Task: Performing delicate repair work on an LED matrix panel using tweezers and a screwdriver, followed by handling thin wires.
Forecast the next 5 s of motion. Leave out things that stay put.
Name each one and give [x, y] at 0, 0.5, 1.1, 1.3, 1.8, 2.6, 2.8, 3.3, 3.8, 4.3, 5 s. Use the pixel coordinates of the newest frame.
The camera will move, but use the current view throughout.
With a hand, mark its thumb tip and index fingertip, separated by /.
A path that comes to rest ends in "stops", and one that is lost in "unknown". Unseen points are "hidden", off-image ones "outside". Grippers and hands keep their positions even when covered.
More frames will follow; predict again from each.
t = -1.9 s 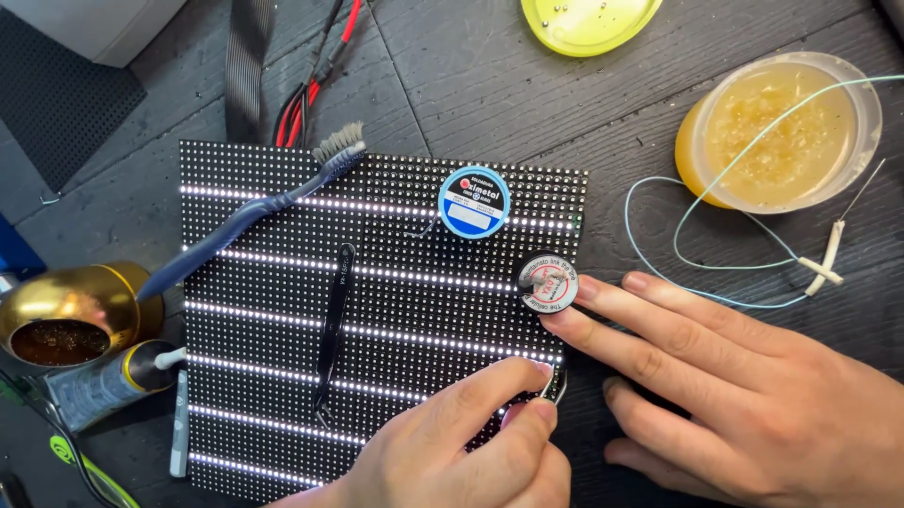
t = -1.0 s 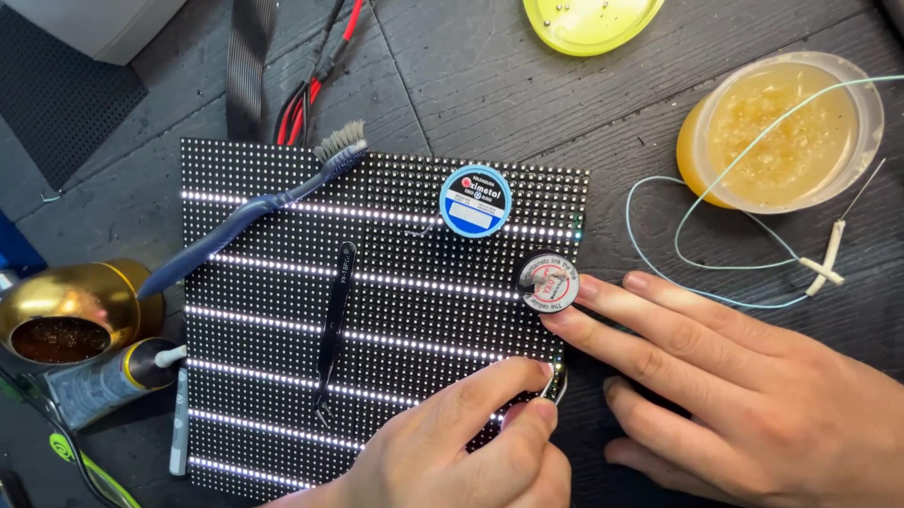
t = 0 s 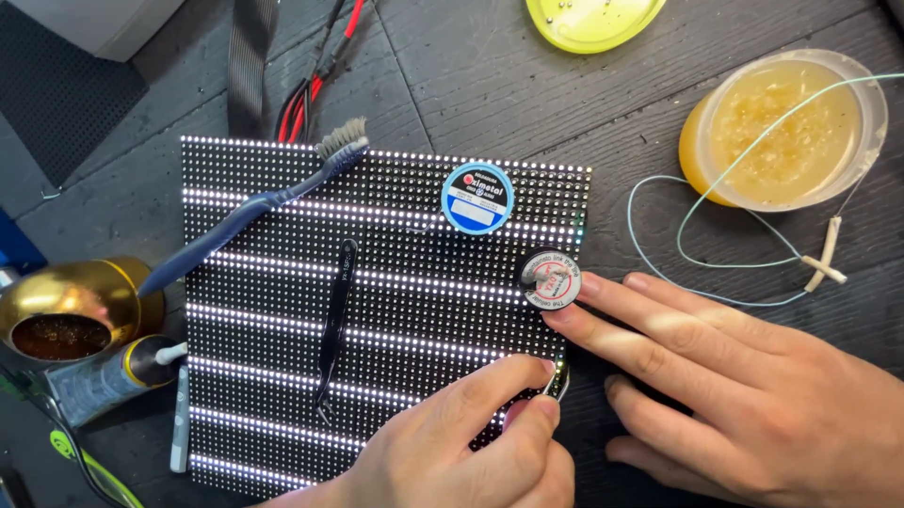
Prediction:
silver perforated tweezers: [545, 392] [547, 393] [467, 463] [449, 442] [393, 330] [254, 305] stops
thin light-blue wire with probe tips: [737, 262] [737, 262] [737, 262] [737, 262] [737, 262] [737, 262] [737, 262] [737, 262] [774, 314] outside outside
left hand: [538, 418]/[543, 423] [539, 419]/[541, 418] [517, 426]/[509, 439] [491, 409]/[487, 411] [387, 429]/[391, 341] [178, 404]/[148, 361] [43, 392]/[42, 361] [201, 478]/outside outside [878, 314]/[876, 330] [712, 319]/[795, 319]
right hand: [600, 446]/[621, 386] [599, 449]/[624, 389] [597, 448]/[628, 394] [597, 454]/[623, 389] [649, 502]/[620, 446] outside unknown

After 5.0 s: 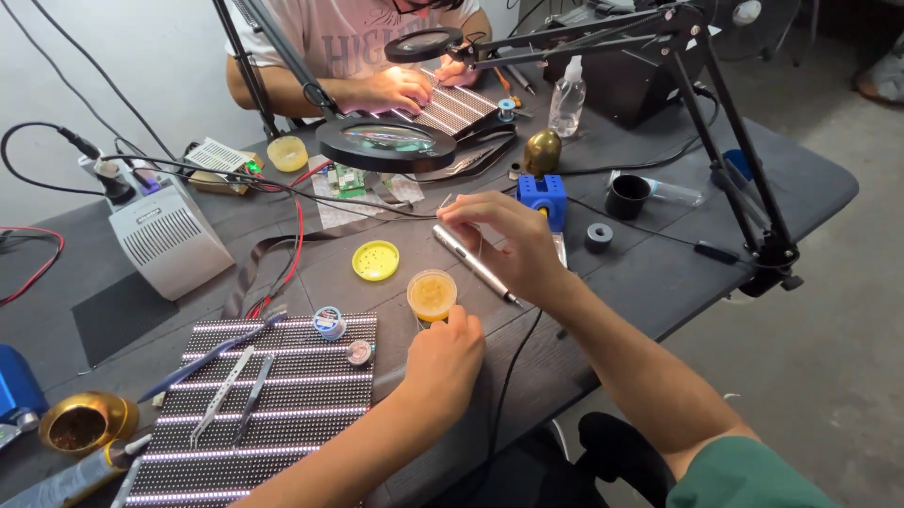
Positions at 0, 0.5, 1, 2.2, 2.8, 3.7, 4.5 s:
thin light-blue wire with probe tips: [441, 268] [477, 326] [362, 319] [364, 406] [364, 401] [359, 395] [371, 396]
left hand: [445, 367]/[463, 351] [448, 389]/[457, 388] [182, 382]/[186, 362] [311, 366]/[309, 357] [318, 369]/[313, 364] [318, 364]/[313, 359] [324, 359]/[323, 355]
right hand: [453, 227]/[447, 220] [467, 217]/[462, 191] [495, 208]/[473, 200] [375, 369]/[369, 359] [365, 354]/[356, 351] [372, 336]/[366, 341] [369, 357]/[360, 349]

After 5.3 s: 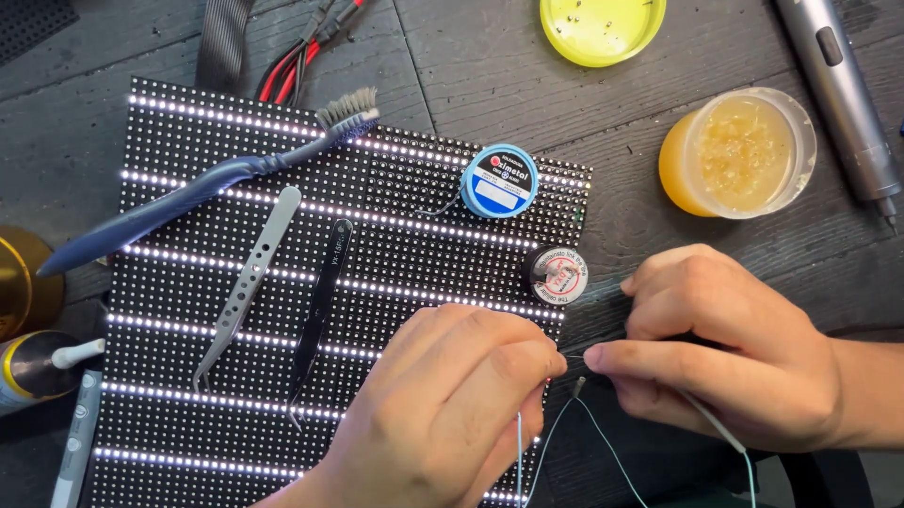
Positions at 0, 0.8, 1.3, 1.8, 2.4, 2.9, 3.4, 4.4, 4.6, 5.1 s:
left hand: [535, 369]/[555, 369] [526, 373]/[556, 368] [527, 369]/[555, 375] [522, 373]/[553, 373] [536, 376]/[557, 377] [542, 384]/[557, 376] stops
right hand: [621, 384]/[590, 355] [624, 397]/[586, 361] [620, 392]/[583, 353] [615, 384]/[579, 344] [624, 370]/[569, 337] [612, 364]/[583, 346] [624, 358]/[593, 344] [607, 339]/[579, 330] [610, 338]/[571, 326] [617, 353]/[583, 341]

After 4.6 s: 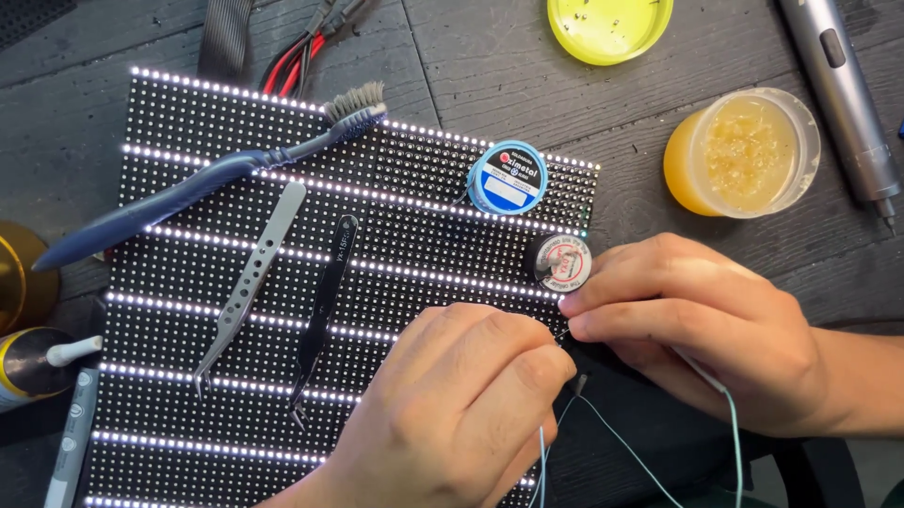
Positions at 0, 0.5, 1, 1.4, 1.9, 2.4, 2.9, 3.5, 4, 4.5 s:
thin light-blue wire with probe tips: [579, 395] [580, 399] [599, 437] [609, 475] [607, 484] [580, 432] [569, 384] stops
left hand: [544, 378]/[557, 376] [548, 384]/[561, 378] [548, 439]/[597, 388] [590, 440]/[606, 435] [589, 447]/[597, 461] [507, 431]/[548, 370] [511, 368]/[524, 373] [510, 375]/[528, 382] [516, 378]/[529, 387] [526, 377]/[544, 392]
right hand: [616, 336]/[576, 324] [622, 351]/[588, 339] [650, 420]/[636, 395] [652, 439]/[646, 423] [639, 438]/[638, 421] [615, 362]/[629, 340] [605, 351]/[606, 335] [609, 360]/[606, 344] stops

